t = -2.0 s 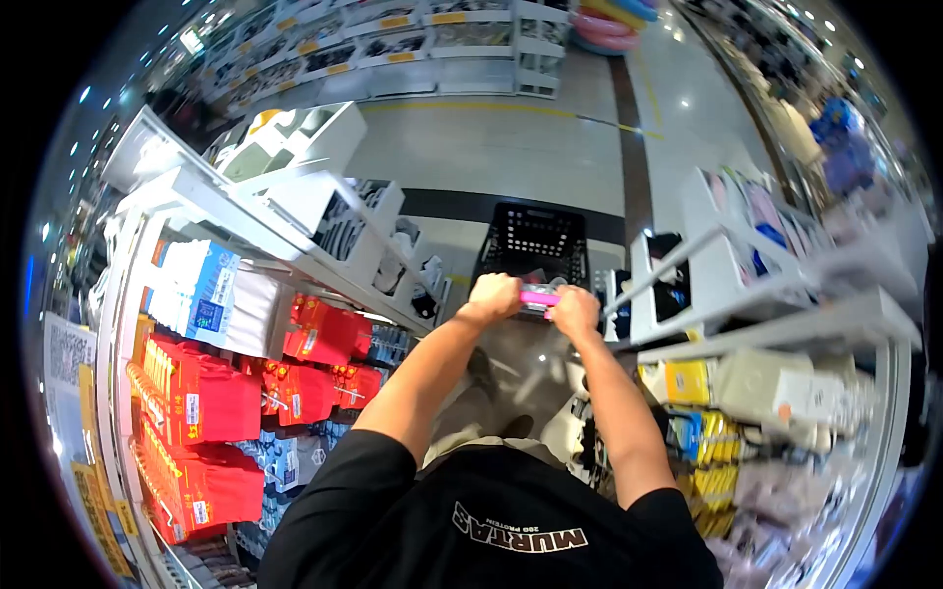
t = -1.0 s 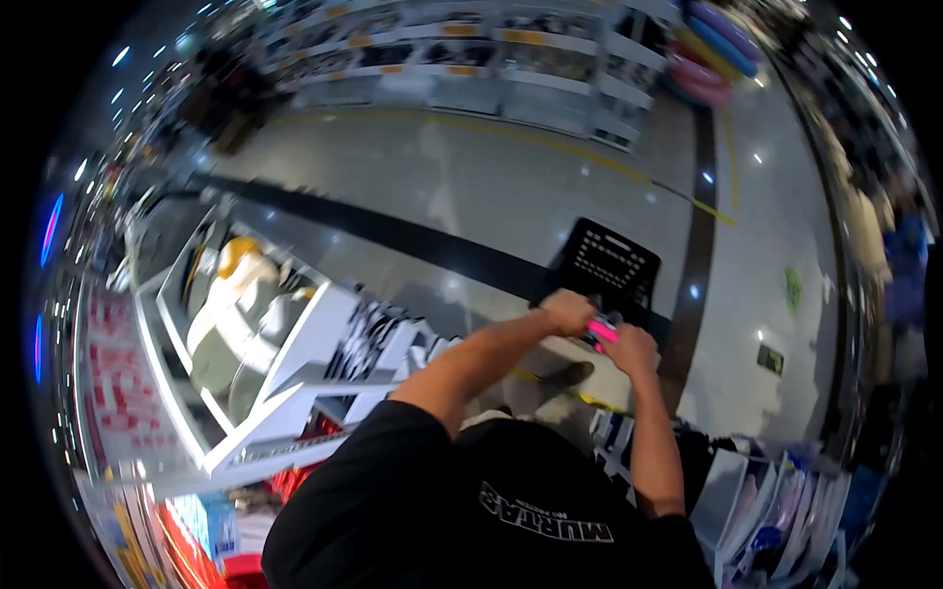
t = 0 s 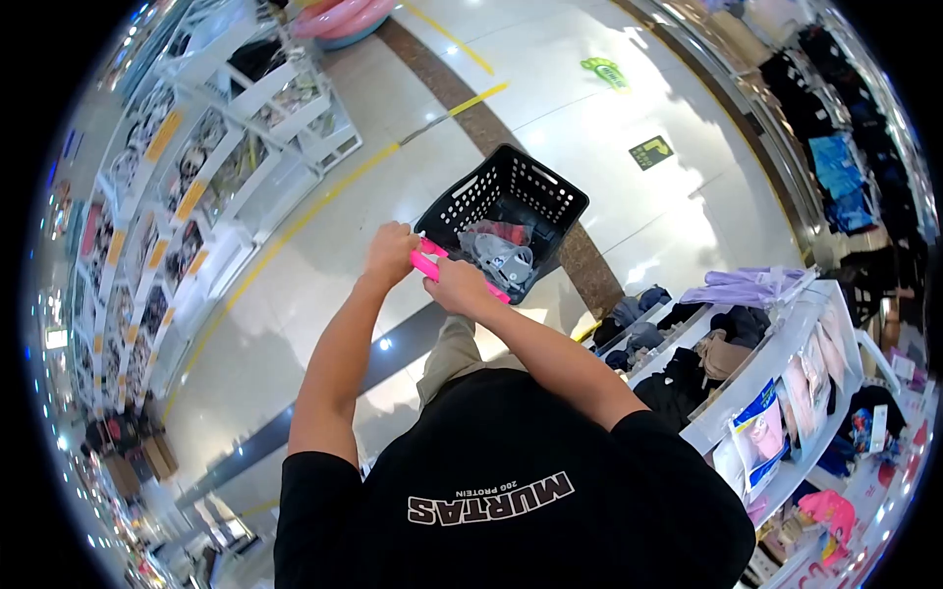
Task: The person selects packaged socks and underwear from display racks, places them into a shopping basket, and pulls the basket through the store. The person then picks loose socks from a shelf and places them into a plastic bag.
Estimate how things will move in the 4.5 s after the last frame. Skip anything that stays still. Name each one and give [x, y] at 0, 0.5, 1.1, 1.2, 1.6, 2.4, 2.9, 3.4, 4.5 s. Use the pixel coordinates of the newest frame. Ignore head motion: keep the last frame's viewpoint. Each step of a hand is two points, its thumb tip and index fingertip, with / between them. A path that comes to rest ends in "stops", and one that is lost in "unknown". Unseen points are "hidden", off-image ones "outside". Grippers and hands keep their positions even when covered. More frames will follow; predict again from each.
black shopping basket with pink handle: [501, 225] [552, 140] [616, 144] [622, 149] [610, 156] [526, 188] [496, 209] [470, 216] [427, 359]
left hand: [417, 247]/[411, 249] [494, 150]/[492, 151] [544, 109]/[537, 107] [548, 112]/[541, 109] [526, 130]/[520, 121] [465, 113]/[468, 107] [461, 124]/[461, 120] [502, 131]/[503, 125] [465, 300]/[471, 299]
right hand: [429, 280]/[442, 275] [501, 174]/[514, 182] [540, 129]/[549, 136] [545, 131]/[552, 139] [528, 149]/[536, 157] [436, 129]/[448, 140] [430, 141]/[439, 149] [469, 125]/[473, 137] [429, 290]/[432, 300]

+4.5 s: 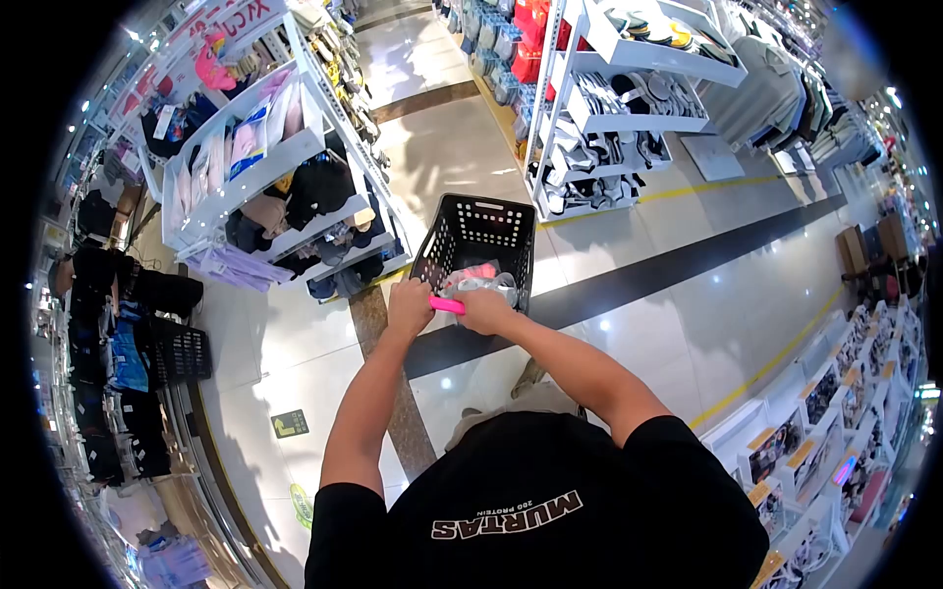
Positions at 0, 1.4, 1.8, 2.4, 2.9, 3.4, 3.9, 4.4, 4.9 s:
black shopping basket with pink handle: [476, 256] [458, 100] [455, 72] [449, 37] [428, 18] [422, 12] [426, 19] [427, 30] [425, 20]
translucent white plastic bag of socks: [486, 286] [486, 286] [486, 286] [486, 286] [486, 286] [486, 286] [486, 286] [447, 92] [436, 60]
left hand: [431, 300]/[426, 299] [454, 134]/[448, 130] [447, 100]/[444, 99] [445, 56]/[438, 57] [432, 31]/[426, 32] [425, 28]/[420, 28] [425, 30]/[422, 26] [430, 29]/[424, 26] [433, 35]/[429, 31]
right hand: [456, 314]/[459, 307] [480, 126]/[487, 121] [473, 95]/[481, 92] [465, 56]/[469, 52] [449, 27]/[454, 22] [438, 17]/[442, 22] [452, 69]/[461, 71] [448, 93]/[453, 98] [434, 55]/[438, 60]

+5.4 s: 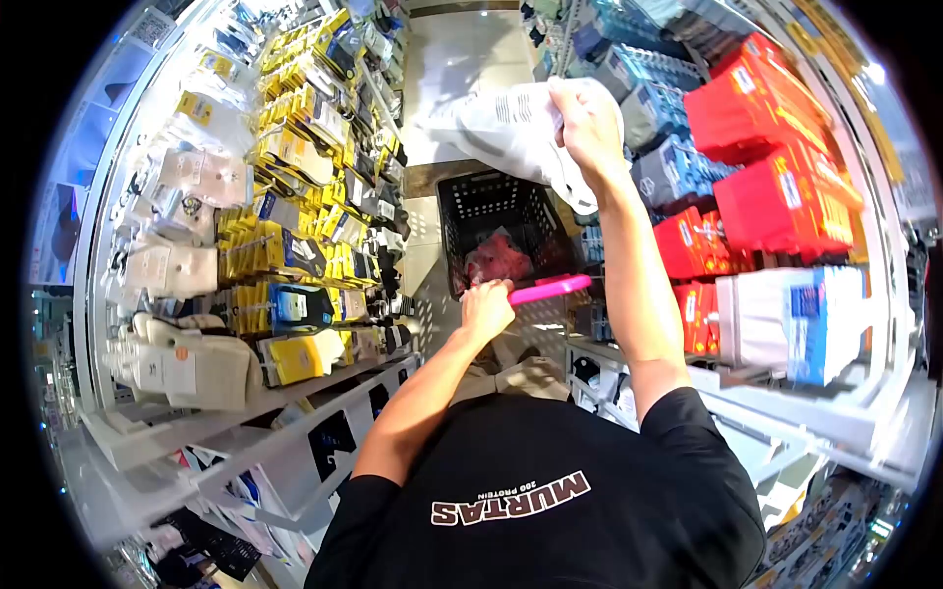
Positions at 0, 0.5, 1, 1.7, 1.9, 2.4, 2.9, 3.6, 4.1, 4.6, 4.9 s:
black shopping basket with pink handle: [504, 239] [492, 322] [515, 374] [529, 359] [540, 397] stops
translucent white plastic bag of socks: [516, 133] [565, 329] [544, 449] outside outside [641, 569] [628, 553] [599, 533] [614, 528] [623, 549] [626, 548]
gray and white sock bundle with label: hidden hidden hidden hidden hidden [643, 572] [629, 553] [602, 532] [620, 524] [629, 541] [633, 540]
left hand: [507, 301]/[506, 293] [523, 402]/[520, 394] [507, 485]/[510, 477] [488, 537]/[492, 530] [534, 588]/[536, 585] [620, 568]/[615, 569] [615, 556]/[605, 556] [571, 518]/[572, 519] [584, 518]/[587, 517] [609, 560]/[608, 553] [613, 559]/[612, 552]
right hand: [552, 83]/[548, 108] [577, 248]/[565, 269] [583, 424]/[565, 431] outside outside [610, 581]/[608, 577] [594, 579]/[592, 574] [574, 564]/[574, 558] [601, 561]/[605, 553] [736, 450]/[756, 440] [761, 455]/[769, 446]

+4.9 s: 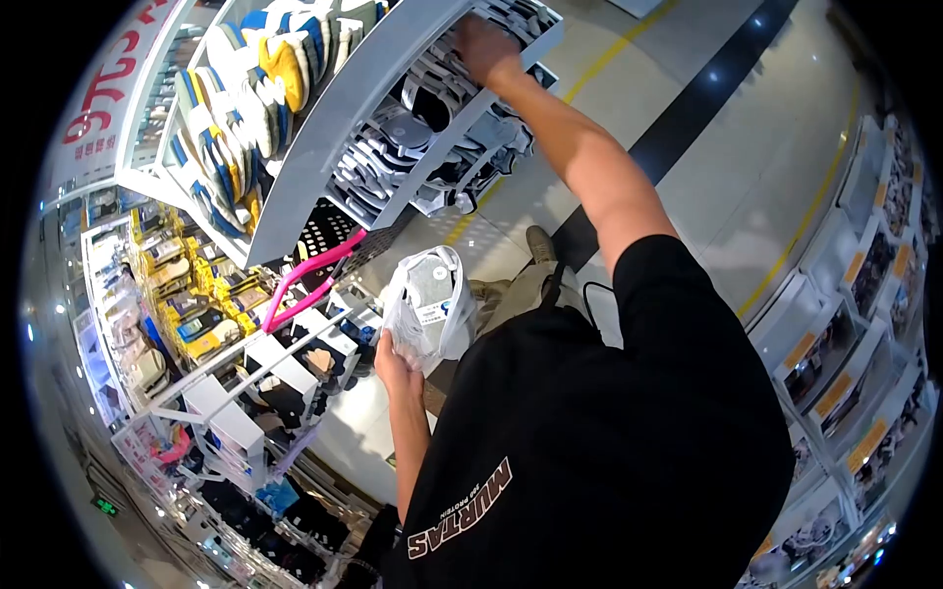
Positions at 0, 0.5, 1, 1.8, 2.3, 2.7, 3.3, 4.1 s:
translucent white plastic bag of socks: [429, 306] [439, 292] [453, 300] [443, 305] [443, 303] [428, 299] [427, 280] [442, 286]
gray and white sock bundle with label: [430, 292] [445, 279] [456, 293] [446, 299] [446, 301] [428, 296] [439, 289] [453, 282]
left hand: [385, 330]/[397, 322] [394, 315]/[404, 308] [412, 328]/[422, 331] [406, 332]/[415, 339] [405, 328]/[413, 338] [393, 322]/[403, 316] [408, 284]/[419, 283] [420, 272]/[431, 268]
right hand: [457, 44]/[462, 27] [509, 12]/[507, 14] [400, 35]/[403, 18] [394, 103]/[391, 91] [382, 111]/[381, 94] [425, 99]/[429, 88] [443, 264]/[424, 261] [473, 280]/[445, 270]

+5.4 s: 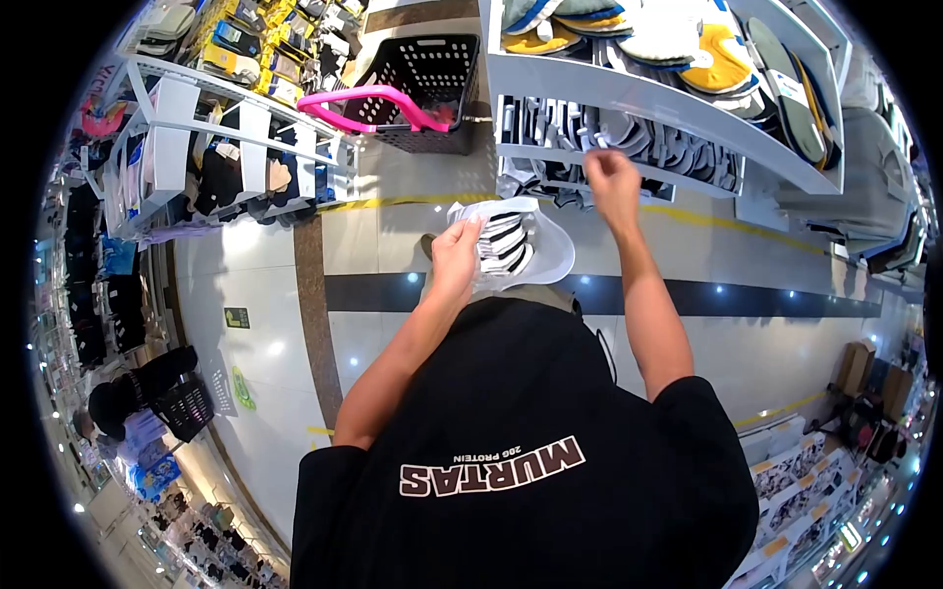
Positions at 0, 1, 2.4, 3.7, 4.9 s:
translucent white plastic bag of socks: [513, 246] [526, 232] [526, 244] [503, 233] [538, 254]
gray and white sock bundle with label: [505, 250] hidden [528, 260] [496, 240] [533, 266]
left hand: [475, 216]/[488, 227] [540, 236]/[542, 253] [514, 210]/[524, 219] [459, 208]/[471, 213] [510, 222]/[522, 234]
right hand: [583, 162]/[588, 156] [522, 246]/[524, 241] [527, 229]/[529, 226] [569, 159]/[566, 165] [515, 257]/[532, 235]

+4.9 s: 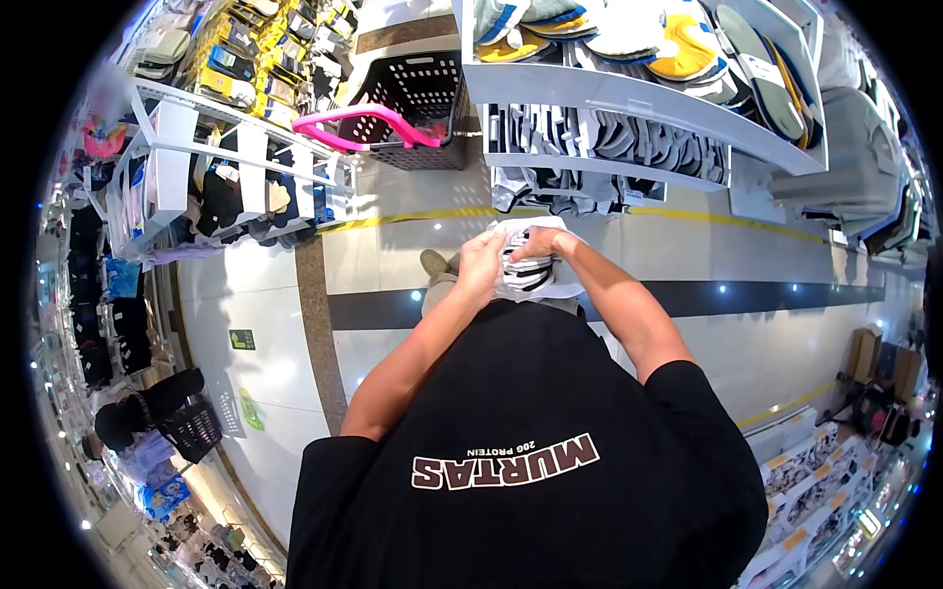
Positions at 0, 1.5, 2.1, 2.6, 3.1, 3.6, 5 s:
translucent white plastic bag of socks: [530, 258] [497, 224] [498, 250] [499, 242] [520, 263] [522, 259] [507, 257]
gray and white sock bundle with label: [528, 271] [613, 154] [576, 126] [558, 129] stops
black, white and gray sock bundle: hidden [491, 226] [492, 248] [494, 244] [512, 272] [520, 273] [684, 138]
left hand: [500, 226]/[513, 238] [459, 210]/[472, 210] [454, 232]/[466, 230] [464, 222]/[475, 224] [509, 241]/[519, 249] [522, 240]/[531, 244] [470, 233]/[481, 240]
right hand: [509, 263]/[525, 241] [641, 156]/[647, 148] [555, 128]/[597, 103] [521, 216]/[523, 214] [524, 290]/[518, 265] [527, 264]/[522, 262] [671, 129]/[695, 126]

